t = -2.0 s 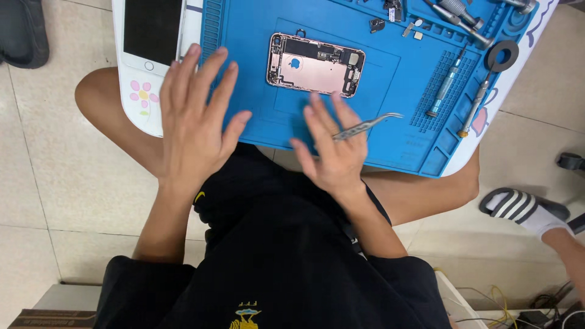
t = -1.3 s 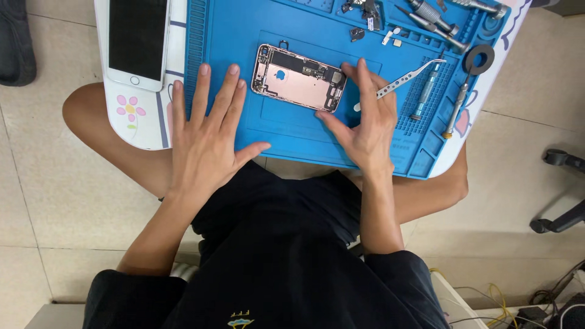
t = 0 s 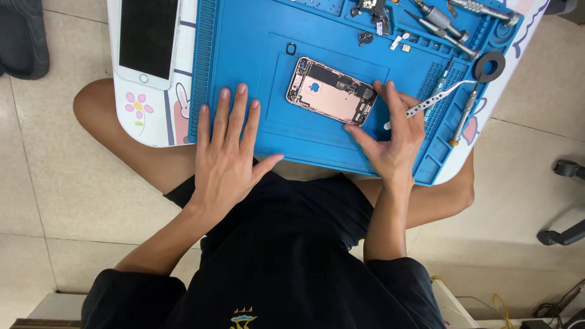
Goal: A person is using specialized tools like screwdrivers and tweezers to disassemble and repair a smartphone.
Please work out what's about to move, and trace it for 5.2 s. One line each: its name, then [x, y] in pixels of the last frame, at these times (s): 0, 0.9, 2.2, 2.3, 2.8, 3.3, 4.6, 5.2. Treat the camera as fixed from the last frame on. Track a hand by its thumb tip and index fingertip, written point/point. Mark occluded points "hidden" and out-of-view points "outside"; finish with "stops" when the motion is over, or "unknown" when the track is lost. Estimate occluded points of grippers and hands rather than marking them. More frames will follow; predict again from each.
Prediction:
opened rose-gold phone chassis: [331, 92] [330, 91] [334, 89] [334, 90] [332, 91] [331, 90] [315, 95] [314, 93]
curved metal tweezers: [428, 102] [427, 101] [429, 98] [431, 97] [428, 99] [427, 98] [441, 113] [434, 113]
left hand: [286, 154]/[257, 99] [286, 152]/[254, 85] [302, 111]/[284, 23] [297, 128]/[279, 45] [247, 170]/[256, 166] [210, 139]/[175, 128] [327, 122]/[339, 87] [331, 116]/[340, 91]
right hand: [347, 121]/[391, 84] [345, 121]/[387, 83] [348, 116]/[387, 81] [348, 119]/[388, 81] [345, 120]/[386, 81] [346, 118]/[385, 81] [460, 148]/[460, 104] [427, 96]/[421, 82]

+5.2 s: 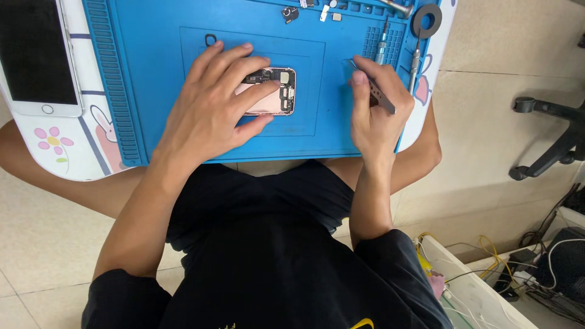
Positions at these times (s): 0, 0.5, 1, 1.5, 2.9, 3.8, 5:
curved metal tweezers: [375, 89] [340, 93] [326, 111] [307, 130] [315, 126] [313, 128] [319, 125]
left hand: [274, 111]/[276, 83] [273, 118]/[276, 81] [275, 117]/[274, 80] [262, 93]/[266, 78] [261, 96]/[265, 83] [262, 94]/[268, 82] [274, 117]/[269, 82]
right hand: [364, 72]/[356, 58] [314, 89]/[319, 79] [304, 101]/[307, 98] [295, 107]/[298, 113] [304, 104]/[305, 111] [300, 109]/[302, 112] [303, 109]/[305, 105]

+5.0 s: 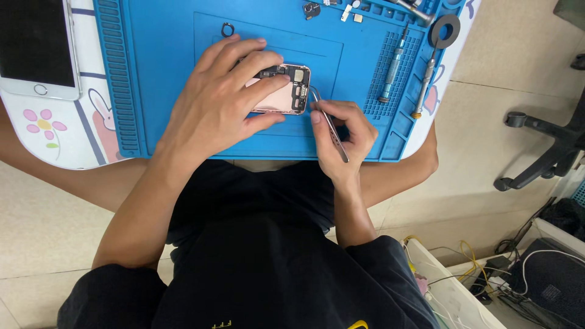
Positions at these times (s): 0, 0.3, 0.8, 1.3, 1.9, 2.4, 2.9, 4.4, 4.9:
curved metal tweezers: [331, 127] [327, 130] [306, 133] [303, 128] [305, 126] [304, 127] [295, 126] stops
right hand: [316, 110]/[318, 106] [314, 112]/[314, 109] [294, 116]/[294, 109] [292, 111]/[293, 104] [293, 113]/[293, 106] [292, 112]/[292, 105] [286, 106]/[285, 98] [291, 105]/[286, 97] [289, 101]/[287, 94]

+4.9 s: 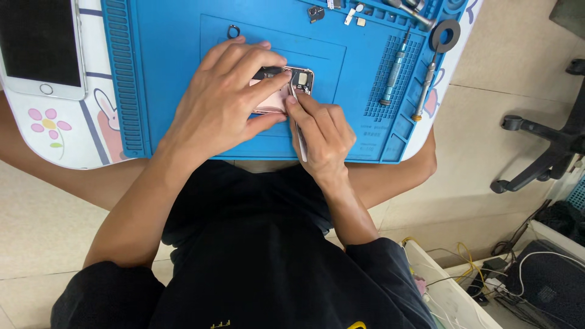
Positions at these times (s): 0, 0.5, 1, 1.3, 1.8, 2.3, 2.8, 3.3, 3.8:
opened rose-gold phone chassis: [267, 90] [266, 89] [268, 89] [270, 93] [266, 88] [263, 84] [256, 65] stops
curved metal tweezers: [298, 125] [318, 144] [361, 84] [365, 78] [338, 115] stops
light blue precision screwdriver: [396, 69] [396, 69] [396, 69] [396, 69] [398, 69] [457, 74] [394, 22] [342, 41] [341, 39]
left hand: [283, 112]/[287, 75] [283, 111]/[285, 72] [285, 116]/[289, 71] [286, 112]/[289, 78] [284, 111]/[286, 76] [284, 102]/[284, 80] [282, 90]/[279, 74] stops
right hand: [292, 104]/[290, 97] [303, 121]/[308, 115] [320, 102]/[354, 66] [326, 95]/[347, 69] [380, 88]/[400, 82] [459, 99]/[461, 90] [418, 25]/outside [354, 49]/[377, 34] [352, 47]/[372, 31]

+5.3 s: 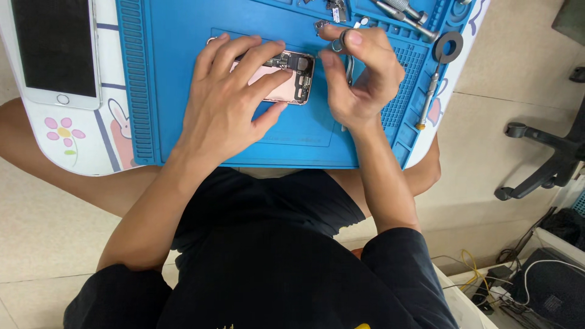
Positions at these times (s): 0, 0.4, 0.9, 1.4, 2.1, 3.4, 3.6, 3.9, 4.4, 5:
light blue precision screwdriver: [335, 47] [344, 40] [342, 33] [341, 43] [336, 35] [343, 37] [339, 35] [346, 36] [347, 41] [352, 34]
right hand: [330, 48]/[348, 41] [333, 43]/[362, 34] [340, 44]/[366, 20] [332, 53]/[364, 31] [331, 42]/[357, 19] [326, 43]/[359, 27] [340, 45]/[358, 20] [327, 43]/[359, 27] [326, 46]/[364, 30] [338, 43]/[376, 21]

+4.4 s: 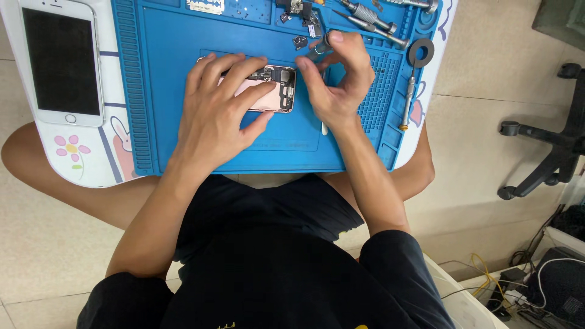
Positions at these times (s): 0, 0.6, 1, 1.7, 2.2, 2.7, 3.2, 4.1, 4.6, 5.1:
light blue precision screwdriver: [319, 50] [323, 44] [330, 41] outside outside [298, 12] [298, 14] [315, 14] [315, 16] outside
left hand: [271, 108]/[271, 86] [272, 107]/[271, 85] [272, 107]/[271, 84] [267, 108]/[269, 89] [267, 107]/[269, 88] [267, 107]/[269, 89] [267, 108]/[269, 88] [252, 77]/[243, 54] [271, 52]/[264, 52] [250, 1]/outside
right hand: [303, 57]/[331, 40] [313, 53]/[342, 31] [326, 47]/[365, 26] outside [295, 1]/outside [294, 17]/[327, 7] [292, 21]/[324, 11] [321, 16]/outside [324, 16]/outside outside

